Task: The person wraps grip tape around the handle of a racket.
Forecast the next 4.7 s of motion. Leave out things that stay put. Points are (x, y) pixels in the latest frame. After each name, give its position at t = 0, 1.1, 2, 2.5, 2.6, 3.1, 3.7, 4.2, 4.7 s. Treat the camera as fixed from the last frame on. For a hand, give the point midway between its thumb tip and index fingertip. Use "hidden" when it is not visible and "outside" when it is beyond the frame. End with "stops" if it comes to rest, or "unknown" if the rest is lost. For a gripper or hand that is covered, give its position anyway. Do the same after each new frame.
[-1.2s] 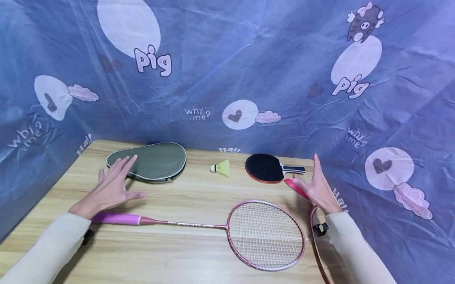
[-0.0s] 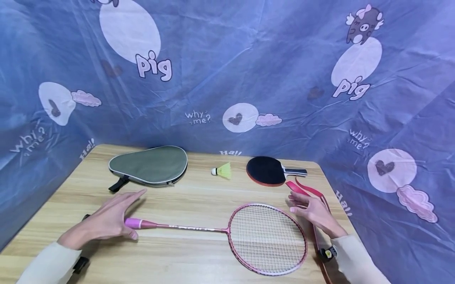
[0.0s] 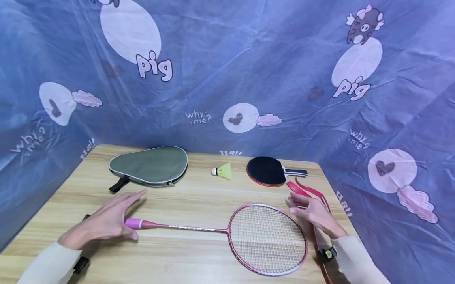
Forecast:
pink badminton racket: (213, 230) (215, 233) (223, 222) (232, 218) (233, 218) (238, 217) (239, 214) (236, 179) (227, 161)
left hand: (145, 215) (139, 235) (147, 236) (163, 247) (166, 249) (172, 258) (175, 262) (184, 246) (204, 239)
right hand: (295, 203) (293, 218) (298, 197) (303, 177) (303, 175) (303, 167) (315, 164) (331, 148) (292, 162)

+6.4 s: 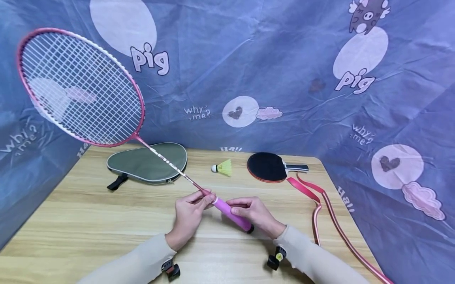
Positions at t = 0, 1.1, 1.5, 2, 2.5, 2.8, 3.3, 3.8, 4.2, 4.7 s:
pink badminton racket: (149, 147) (150, 157) (151, 162) (154, 161) (155, 166) (163, 172) (170, 179) stops
left hand: (216, 197) (218, 194) (220, 194) (222, 192) (224, 192) (235, 193) (241, 195) stops
right hand: (233, 209) (235, 207) (239, 206) (241, 204) (242, 202) (250, 202) (258, 203) (258, 205) (261, 198) (293, 169)

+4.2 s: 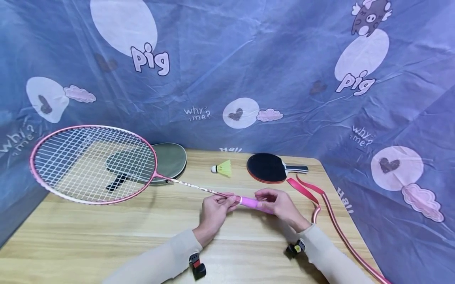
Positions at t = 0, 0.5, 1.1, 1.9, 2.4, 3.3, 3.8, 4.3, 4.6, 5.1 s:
red grip tape: (315, 219) (315, 219) (318, 225) (314, 225) (286, 224) (281, 238) stops
right hand: (261, 200) (293, 170) (301, 177) (294, 178) (274, 173) (243, 194) (243, 199) (244, 198) stops

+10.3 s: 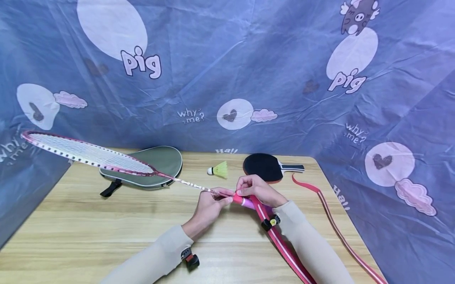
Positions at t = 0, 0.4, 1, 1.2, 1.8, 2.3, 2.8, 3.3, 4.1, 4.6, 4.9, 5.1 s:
red grip tape: (277, 239) (276, 239) (276, 239) (277, 239) (271, 239) (268, 238) (263, 239) (263, 239) (271, 240) (273, 239) (269, 239) (268, 240)

